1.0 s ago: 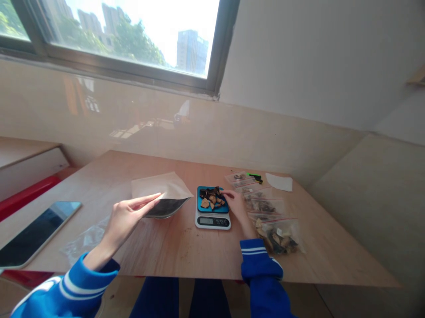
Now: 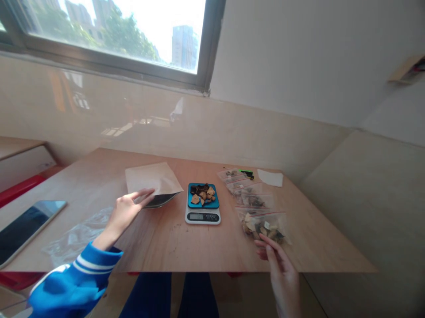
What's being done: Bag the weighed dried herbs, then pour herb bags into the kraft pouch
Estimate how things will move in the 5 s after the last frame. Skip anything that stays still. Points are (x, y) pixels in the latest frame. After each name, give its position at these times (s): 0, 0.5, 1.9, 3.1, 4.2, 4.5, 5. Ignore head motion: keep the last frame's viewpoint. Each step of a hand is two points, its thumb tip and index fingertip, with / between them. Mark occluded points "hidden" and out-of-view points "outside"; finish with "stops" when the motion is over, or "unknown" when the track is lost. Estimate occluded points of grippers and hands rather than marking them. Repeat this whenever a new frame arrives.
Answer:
clear zip bag with red seal: (76, 238) (76, 238) (182, 255) (169, 219) (172, 232) stops
left hand: (151, 197)/(154, 191) (123, 211)/(124, 201) (180, 236)/(177, 227) (160, 228)/(161, 222) stops
right hand: (268, 244)/(261, 236) (266, 247)/(259, 240) (190, 241)/(186, 238) (204, 211)/(212, 197) (206, 196)/(204, 186) (204, 196)/(200, 187) (211, 195)/(206, 185)

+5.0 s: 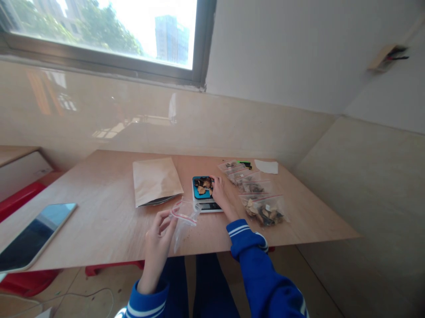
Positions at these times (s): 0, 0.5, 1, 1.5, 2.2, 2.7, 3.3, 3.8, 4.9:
clear zip bag with red seal: (183, 223) (187, 216) (182, 215) (178, 219) (178, 218) (182, 218) (175, 219) stops
pile of dried herb slices: (205, 185) (198, 188) (205, 182) (203, 185) (206, 184) (194, 194) (204, 186) (203, 186) (209, 185)
left hand: (177, 217)/(176, 213) (180, 213)/(177, 206) (173, 215)/(170, 206) (169, 216)/(165, 209) (169, 216)/(166, 208) (174, 216)/(170, 207) (167, 217)/(163, 209) stops
right hand: (214, 186)/(209, 177) (195, 182)/(190, 174) (193, 190)/(183, 183) (208, 190)/(206, 182) (212, 184)/(212, 176) (189, 203)/(183, 188) (216, 184)/(213, 182) (211, 181)/(208, 183) (206, 189)/(209, 179)

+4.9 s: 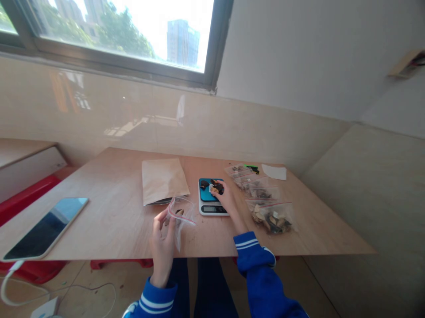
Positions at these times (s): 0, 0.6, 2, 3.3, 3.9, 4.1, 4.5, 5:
clear zip bag with red seal: (181, 219) (182, 219) (186, 212) (220, 222) (209, 243) (204, 245) (206, 239) (210, 240)
pile of dried herb slices: (215, 187) (220, 180) (185, 207) (218, 220) (199, 247) (193, 252) (197, 244) (202, 242)
left hand: (173, 218)/(169, 210) (174, 216)/(171, 209) (177, 217)/(172, 207) (212, 243)/(211, 223) (183, 224)/(186, 229) (177, 224)/(180, 228) (180, 222)/(179, 220) (181, 224)/(181, 224)
right hand: (212, 191)/(215, 182) (215, 183)/(221, 175) (212, 184)/(210, 182) (239, 225)/(230, 210) (234, 231)/(226, 220) (232, 235)/(225, 228) (234, 219)/(227, 217) (243, 220)/(232, 220)

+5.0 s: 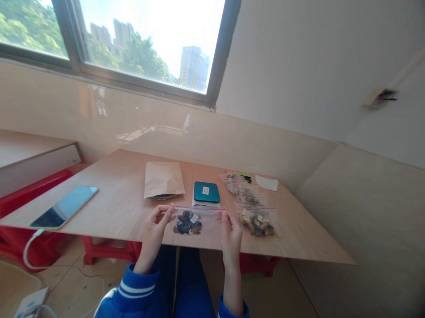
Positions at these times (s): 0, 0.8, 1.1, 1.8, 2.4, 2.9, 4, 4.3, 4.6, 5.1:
clear zip bag with red seal: (195, 225) (198, 227) (197, 229) (199, 229) (197, 229) (199, 227) (201, 230) stops
pile of dried herb slices: (188, 223) (192, 227) (190, 229) (194, 229) (191, 229) (193, 226) (195, 230) (195, 231) (194, 234) (195, 236)
left hand: (174, 208)/(173, 211) (181, 212)/(178, 212) (182, 213)/(179, 216) (183, 213)/(180, 215) (180, 212)/(180, 213) (185, 214)/(183, 216) (189, 217)/(188, 218) (188, 218)/(187, 219) (190, 218)/(190, 220) (190, 222)/(189, 221)
right hand: (224, 211)/(217, 214) (228, 213)/(220, 217) (219, 215)/(218, 212) (223, 217)/(220, 218) (221, 217)/(217, 215) (217, 218)/(215, 216) (213, 220)/(210, 219) (214, 220)/(211, 222) (213, 224)/(211, 216) (215, 223)/(212, 223)

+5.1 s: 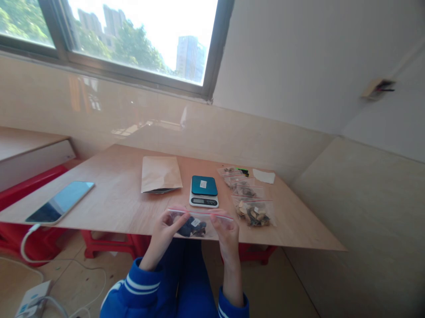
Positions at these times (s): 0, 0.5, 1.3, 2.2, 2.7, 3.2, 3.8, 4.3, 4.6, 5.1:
clear zip bag with red seal: (199, 224) (199, 226) (198, 227) (197, 228) (189, 228) (214, 225) (253, 217) (250, 220) stops
pile of dried herb slices: (192, 227) (192, 229) (194, 233) (194, 231) (185, 229) (209, 229) (249, 220) (245, 223) stops
left hand: (187, 214)/(187, 213) (188, 214)/(188, 213) (193, 220)/(191, 219) (194, 221)/(193, 218) (188, 216)/(187, 217) (174, 207)/(178, 212) (127, 202)/(133, 201) (74, 196)/(45, 193) (81, 196)/(53, 190) (84, 195)/(56, 183)
right hand: (211, 215)/(209, 214) (212, 217)/(210, 214) (206, 218)/(207, 216) (204, 216)/(203, 218) (193, 214)/(191, 219) (222, 211)/(225, 202) (259, 208)/(278, 203) (254, 214)/(258, 208) stops

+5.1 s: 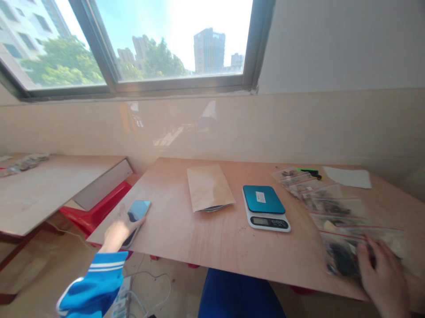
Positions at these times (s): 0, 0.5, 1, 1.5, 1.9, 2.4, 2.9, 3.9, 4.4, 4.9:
clear zip bag with red seal: (351, 255) (350, 255) (351, 257) (354, 256) (350, 236) (290, 238) (237, 236) (232, 241) stops
pile of dried herb slices: (343, 259) (342, 259) (342, 261) (343, 261) (337, 234) (282, 235) hidden hidden hidden hidden
left hand: (144, 215)/(124, 205) (174, 215)/(171, 208) (174, 218)/(173, 212) (174, 218)/(173, 212) (175, 218)/(174, 212) (175, 217)/(176, 211) (231, 230)/(236, 241) (238, 241)/(240, 252) (234, 236)/(236, 252) (237, 242)/(237, 256)
right hand: (360, 248)/(361, 233) (361, 247)/(362, 236) (362, 248)/(366, 235) (364, 248)/(370, 242) (371, 237)/(373, 239) (304, 228)/(301, 226) (236, 248)/(231, 252) (246, 249)/(242, 251) (243, 246)/(240, 248) (246, 249)/(247, 255)

